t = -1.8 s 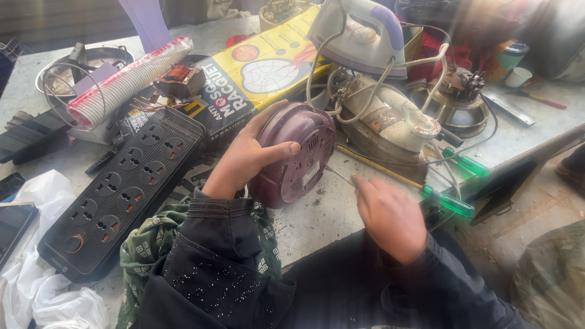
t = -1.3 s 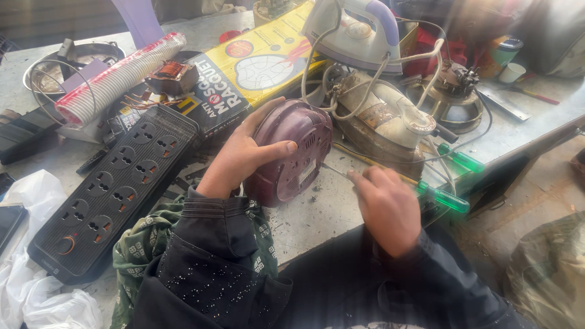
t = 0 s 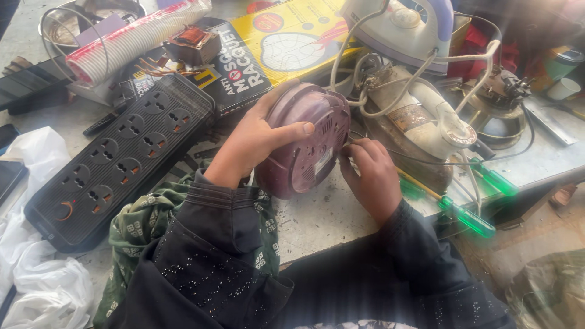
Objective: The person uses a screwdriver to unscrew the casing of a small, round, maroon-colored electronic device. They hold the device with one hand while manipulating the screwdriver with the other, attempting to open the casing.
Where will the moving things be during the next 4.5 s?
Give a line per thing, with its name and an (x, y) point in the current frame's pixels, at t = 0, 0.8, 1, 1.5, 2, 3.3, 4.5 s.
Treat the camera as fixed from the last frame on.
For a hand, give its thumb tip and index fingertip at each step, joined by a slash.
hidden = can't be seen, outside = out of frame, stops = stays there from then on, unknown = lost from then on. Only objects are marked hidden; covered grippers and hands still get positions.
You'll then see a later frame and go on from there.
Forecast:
round maroon device: (303, 142) (296, 143) (295, 146) (292, 146) (294, 145) (312, 146) (298, 145)
long yellow-shaft screwdriver with green handle: (431, 193) (431, 193) (431, 193) (431, 193) (431, 193) (431, 193) (479, 229)
left hand: (308, 131)/(298, 82) (300, 127)/(292, 87) (299, 130)/(286, 92) (297, 131)/(288, 94) (300, 131)/(290, 92) (322, 154)/(312, 90) (303, 133)/(296, 85)
right hand: (343, 158)/(346, 151) (337, 157)/(340, 148) (337, 156)/(341, 151) (336, 163)/(338, 148) (335, 157)/(341, 146) (349, 148)/(352, 139) (560, 303)/(546, 248)

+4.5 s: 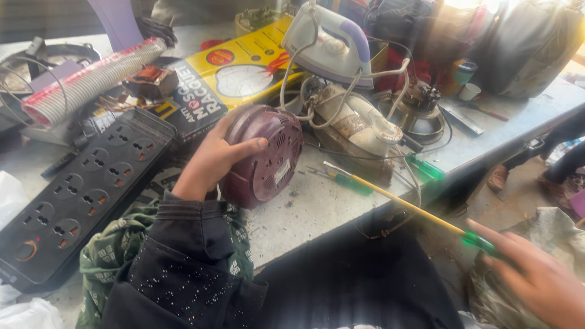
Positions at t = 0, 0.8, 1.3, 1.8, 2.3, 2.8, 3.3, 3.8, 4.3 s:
long yellow-shaft screwdriver with green handle: (423, 213) (427, 221) (397, 217) (375, 203) (405, 213) (397, 191) (391, 204) (384, 179) (387, 192)
right hand: (490, 263)/(474, 220) (489, 264)/(481, 233) (450, 255)/(445, 226) (421, 240)/(406, 231) (475, 256)/(459, 246) (457, 246)/(444, 229) (459, 256)/(448, 232) (445, 237)/(428, 218) (448, 237)/(433, 222)

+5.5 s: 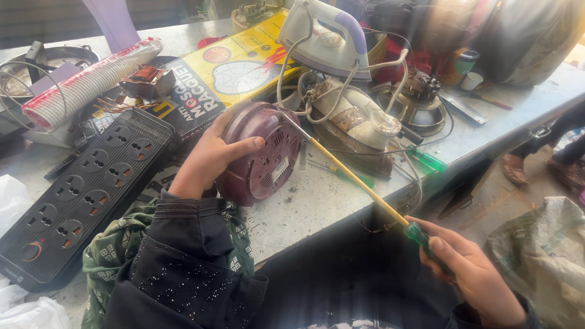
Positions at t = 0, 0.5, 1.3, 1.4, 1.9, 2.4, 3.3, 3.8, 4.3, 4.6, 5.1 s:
long yellow-shaft screwdriver with green handle: (370, 192) (386, 206) (385, 208) (386, 209) (389, 207) (389, 208) (399, 202) (400, 203) (401, 204) (402, 199) (408, 198)
left hand: (261, 145)/(252, 104) (259, 144)/(249, 105) (260, 147)/(250, 106) (261, 148)/(251, 106) (261, 148)/(253, 106) (262, 148)/(252, 105) (271, 156)/(256, 106) (272, 157)/(257, 107) (273, 158)/(257, 107) (274, 158)/(258, 107) (275, 162)/(261, 107)
right hand: (436, 242)/(413, 223) (458, 253)/(437, 238) (450, 257)/(440, 233) (451, 257)/(441, 234) (455, 259)/(447, 235) (453, 258)/(446, 234) (462, 253)/(454, 216) (463, 249)/(467, 215) (451, 244)/(461, 229) (451, 239)/(468, 219) (454, 235)/(480, 221)

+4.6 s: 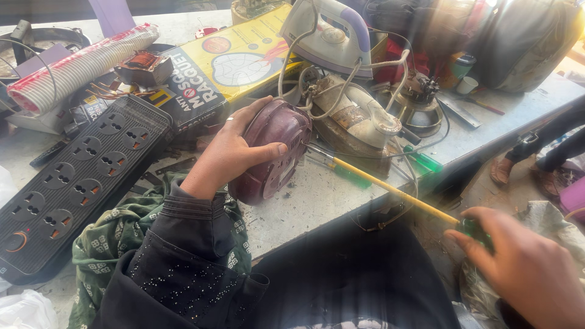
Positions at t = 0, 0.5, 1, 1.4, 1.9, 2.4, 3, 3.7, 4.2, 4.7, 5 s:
long yellow-shaft screwdriver with green handle: (407, 197) (413, 197) (412, 195) (409, 197) (404, 200) (398, 198) (401, 200) (368, 190) (364, 184) (359, 177) (359, 177)
left hand: (286, 152)/(268, 98) (287, 156)/(273, 98) (287, 152)/(271, 97) (289, 151)/(271, 96) (287, 148)/(267, 97) (286, 147)/(265, 96) (284, 149)/(269, 99) (273, 137)/(256, 96) (272, 134)/(251, 95) stops
right hand: (455, 238)/(471, 219) (457, 234)/(483, 221) (461, 236)/(470, 209) (457, 236)/(458, 211) (446, 239)/(464, 227) (446, 240)/(454, 215) (449, 244)/(447, 215) (345, 184)/(344, 171) (298, 133)/(297, 128) stops

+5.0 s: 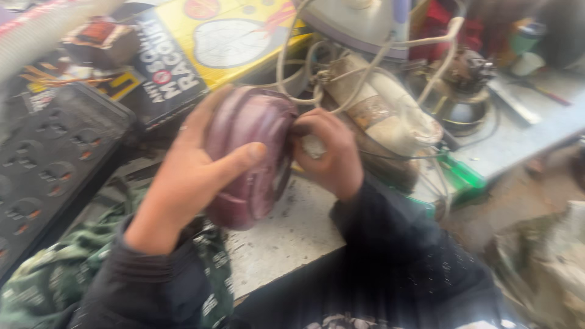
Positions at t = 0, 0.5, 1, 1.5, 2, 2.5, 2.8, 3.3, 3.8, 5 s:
round maroon device: (250, 157) (250, 159) (251, 160) (247, 163) (248, 162) (249, 167) (248, 169) (250, 167) (252, 165) (258, 167)
long yellow-shaft screwdriver with green handle: (373, 190) (373, 190) (373, 190) (373, 190) (396, 211) (376, 208) (383, 215) (392, 223) (391, 228) (395, 235)
left hand: (262, 151)/(228, 86) (254, 152)/(229, 84) (255, 151)/(231, 85) (251, 153)/(229, 85) (252, 150)/(235, 82) (259, 169)/(243, 86) (255, 170)/(244, 93) (257, 165)/(244, 91) (260, 165)/(246, 92) (274, 167)/(248, 89)
right hand: (294, 142)/(295, 131) (304, 147)/(303, 138) (300, 168)/(300, 157) (315, 177)/(316, 164) (382, 215)/(376, 199) (366, 200)/(352, 172) (369, 222)/(366, 194) (404, 244)/(391, 215) (408, 249)/(387, 220) (403, 257)/(386, 223)

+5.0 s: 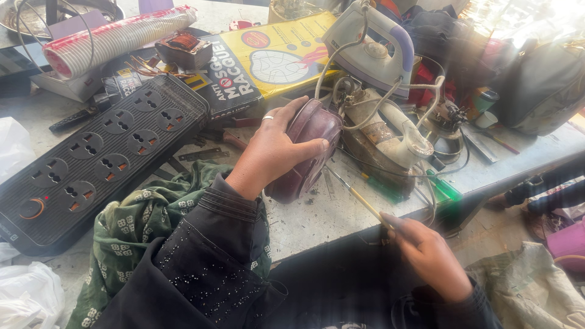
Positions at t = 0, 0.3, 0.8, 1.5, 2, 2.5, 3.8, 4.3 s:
long yellow-shaft screwdriver with green handle: (391, 227) (410, 227) (421, 229) (409, 229) (418, 221) (419, 223) (435, 211) (404, 232)
right hand: (399, 240)/(385, 214) (399, 222)/(395, 208) (392, 212)/(394, 205) (377, 211)/(381, 203) (373, 200)/(380, 194) (371, 199)/(375, 194) (365, 187)/(365, 181) (362, 196)/(360, 184)

